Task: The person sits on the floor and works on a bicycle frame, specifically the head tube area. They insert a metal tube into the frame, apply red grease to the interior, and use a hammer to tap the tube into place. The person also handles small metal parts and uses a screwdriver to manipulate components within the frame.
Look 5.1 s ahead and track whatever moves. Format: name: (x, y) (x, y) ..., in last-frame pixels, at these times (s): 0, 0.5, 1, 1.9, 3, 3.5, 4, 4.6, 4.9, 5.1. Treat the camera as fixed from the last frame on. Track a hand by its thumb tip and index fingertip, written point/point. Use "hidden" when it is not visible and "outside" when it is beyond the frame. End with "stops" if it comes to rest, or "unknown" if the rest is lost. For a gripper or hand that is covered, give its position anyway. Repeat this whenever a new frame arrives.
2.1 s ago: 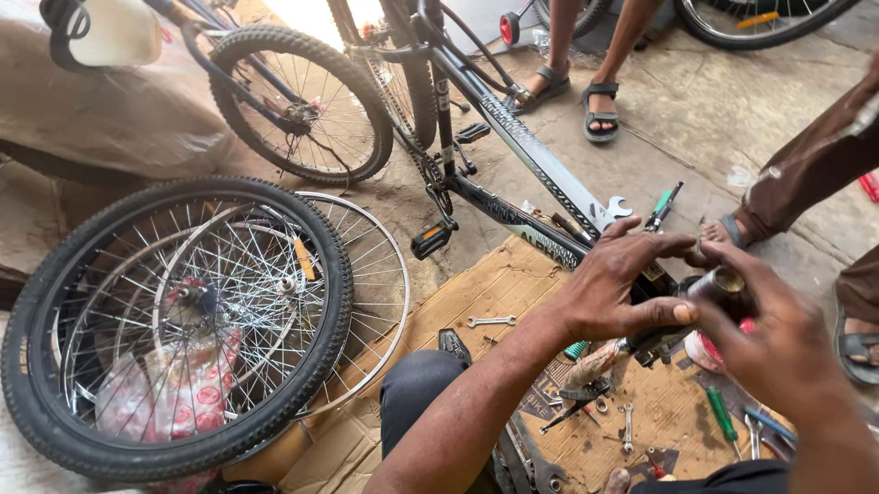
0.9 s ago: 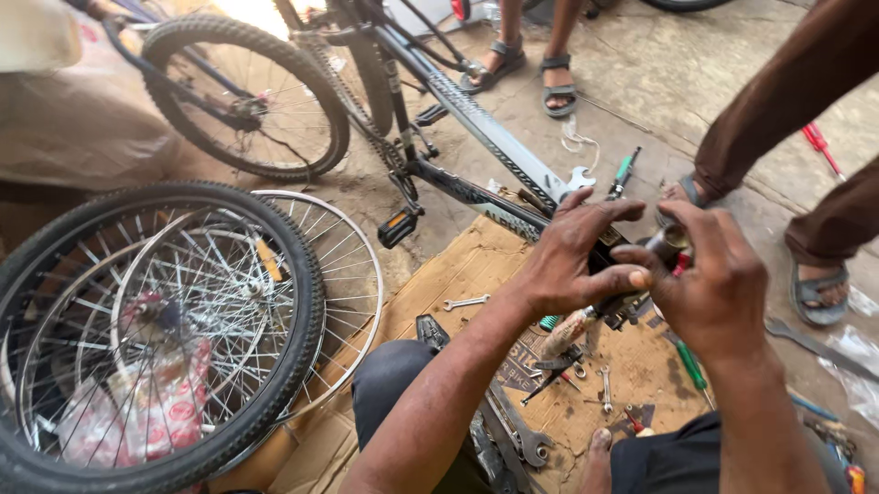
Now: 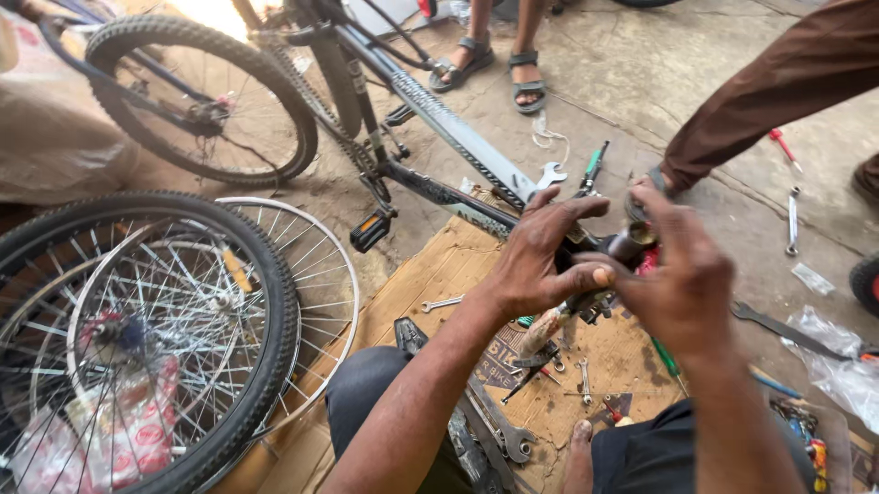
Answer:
left hand: (608, 279)/(599, 198) (603, 275)/(596, 199) (583, 264)/(587, 201) (589, 268)/(583, 196) (588, 264)/(584, 193) (586, 264)/(584, 195) (591, 265)/(584, 190) stops
right hand: (595, 261)/(643, 183) (600, 270)/(629, 190) (573, 260)/(620, 189) (567, 253)/(606, 189) (579, 259)/(610, 184) (573, 256)/(615, 188) (587, 256)/(612, 186) (573, 261)/(610, 187) stops

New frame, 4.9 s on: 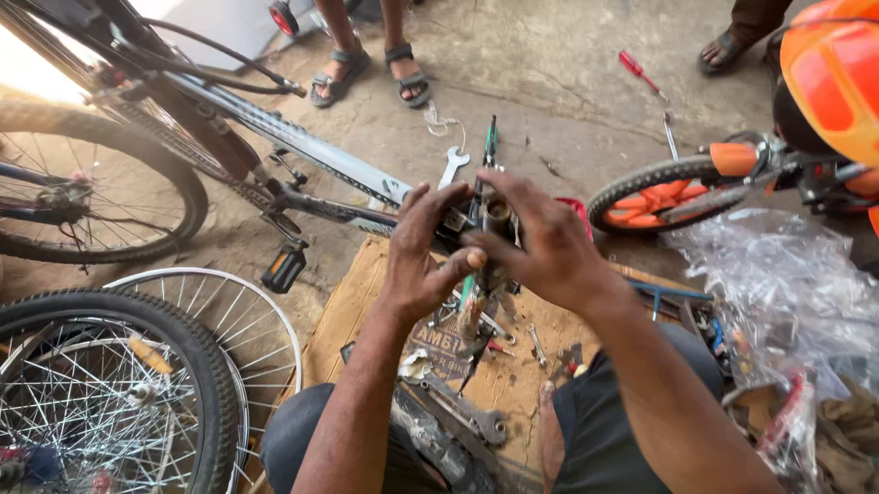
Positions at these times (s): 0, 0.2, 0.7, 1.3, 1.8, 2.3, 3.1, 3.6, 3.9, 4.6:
left hand: (488, 259)/(464, 184) (487, 260)/(461, 185) (476, 256)/(462, 184) (480, 258)/(465, 187) (489, 263)/(463, 185) (480, 254)/(468, 180) (493, 257)/(472, 177) (482, 251)/(466, 176) (445, 234)/(442, 171) (457, 238)/(451, 177)
right hand: (474, 250)/(487, 176) (470, 249)/(488, 175) (482, 254)/(480, 180) (481, 254)/(485, 179) (470, 254)/(491, 175) (479, 252)/(492, 172) (470, 240)/(489, 172) (460, 241)/(488, 171) (467, 238)/(493, 151) (477, 255)/(489, 182)

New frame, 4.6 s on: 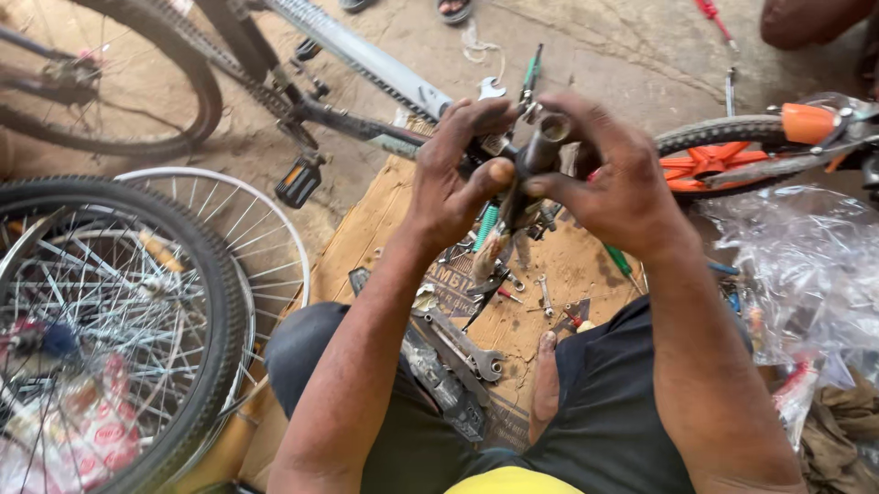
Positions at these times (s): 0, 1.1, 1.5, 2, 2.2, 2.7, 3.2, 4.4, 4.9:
left hand: (504, 167)/(500, 101) (509, 170)/(502, 108) (506, 169)/(496, 105) (503, 172)/(495, 102) (503, 172)/(494, 105) (499, 171)/(477, 119) (527, 222)/(493, 201) (540, 232)/(525, 232) (543, 230)/(522, 235)
right hand: (519, 191)/(544, 109) (512, 170)/(539, 104) (503, 164)/(538, 99) (522, 184)/(535, 102) (500, 169)/(538, 90) (512, 184)/(535, 105) (494, 167)/(525, 98) (514, 204)/(526, 124) (489, 196)/(532, 114)

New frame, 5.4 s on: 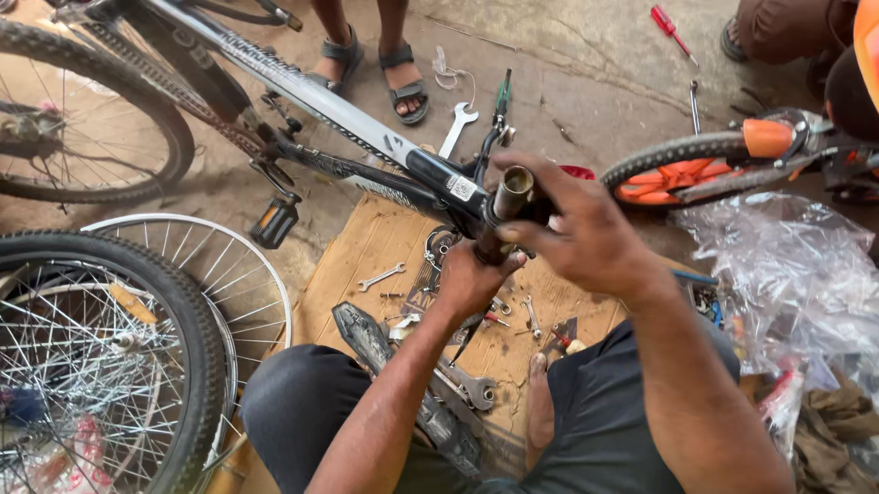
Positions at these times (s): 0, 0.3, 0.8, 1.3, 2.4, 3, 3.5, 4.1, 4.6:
black and grey bicycle frame: (330, 110) (330, 110) (330, 110) (330, 104) (339, 129) (349, 138) (409, 164) (406, 157) (409, 182)
black threaded headset ring: (507, 211) (502, 211) (505, 212) (500, 197) (501, 208) (509, 213) (523, 203) (498, 194) (506, 196)
left hand: (524, 258)/(503, 263) (515, 256)/(502, 258) (525, 270)/(512, 250) (522, 256)/(510, 239) (517, 255)/(510, 231) (529, 266)/(518, 236) (532, 262)/(517, 242) (511, 265)/(507, 254) (519, 252)/(501, 240)
right hand: (498, 229)/(504, 159) (472, 233)/(501, 157) (492, 240)/(485, 174) (467, 241)/(451, 175) (466, 221)/(478, 179) (486, 255)/(469, 199) (493, 238)/(488, 192) (458, 219)/(464, 184) (459, 206)/(494, 180)

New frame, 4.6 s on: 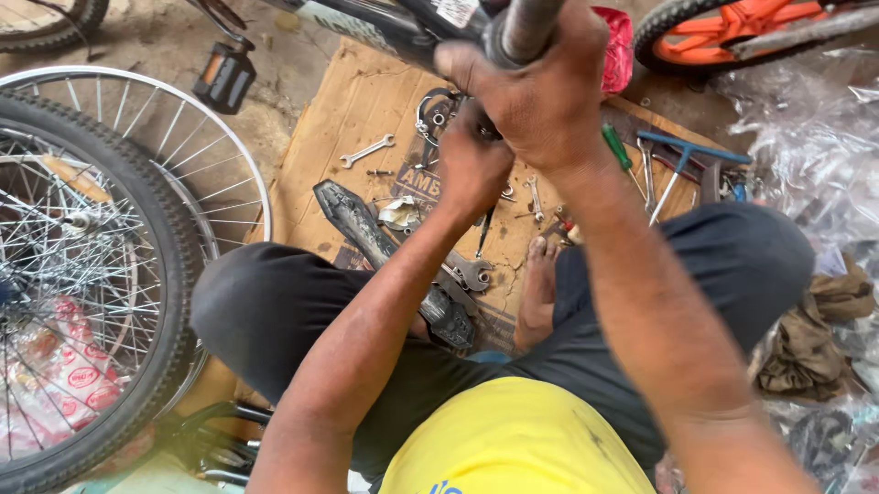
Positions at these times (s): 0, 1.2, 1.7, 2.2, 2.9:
black and grey bicycle frame: (378, 21) outside outside outside outside
bicycle fork with steel steerer tube: (488, 123) (474, 128) (479, 89) (491, 106) (474, 99)
black threaded headset ring: (516, 45) (517, 14) (509, 20) outside outside
left hand: (523, 129)/(501, 114) (491, 157)/(494, 142) (464, 104)/(453, 94) (516, 129)/(497, 122) (501, 122)/(499, 101)
right hand: (450, 62)/(500, 18) (446, 20)/outside (510, 77)/outside (445, 19)/outside outside

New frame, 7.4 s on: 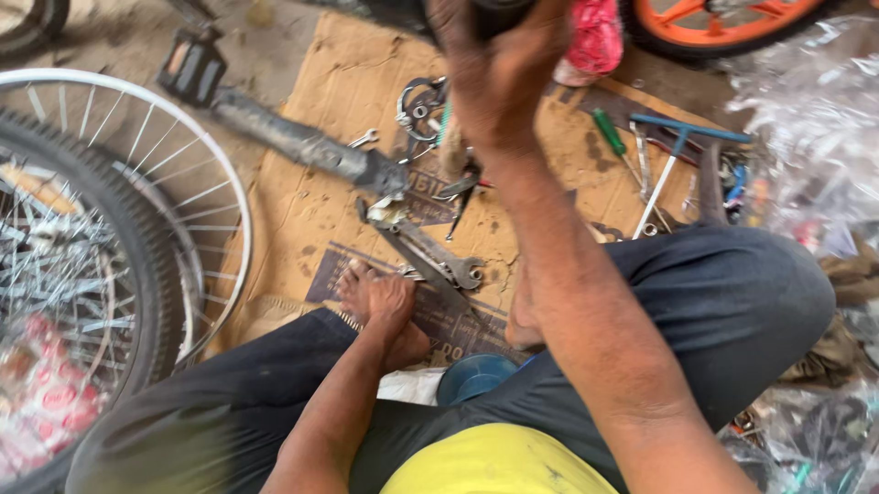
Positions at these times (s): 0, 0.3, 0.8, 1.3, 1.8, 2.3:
small metal ring part: hidden hidden (639, 137) (637, 175) (656, 183) (623, 177)
left hand: (396, 304)/(387, 300) (445, 286)/(441, 278) (647, 115)/(621, 107) (634, 154)/(637, 136) (677, 148)/(679, 150) (636, 153)/(633, 157)

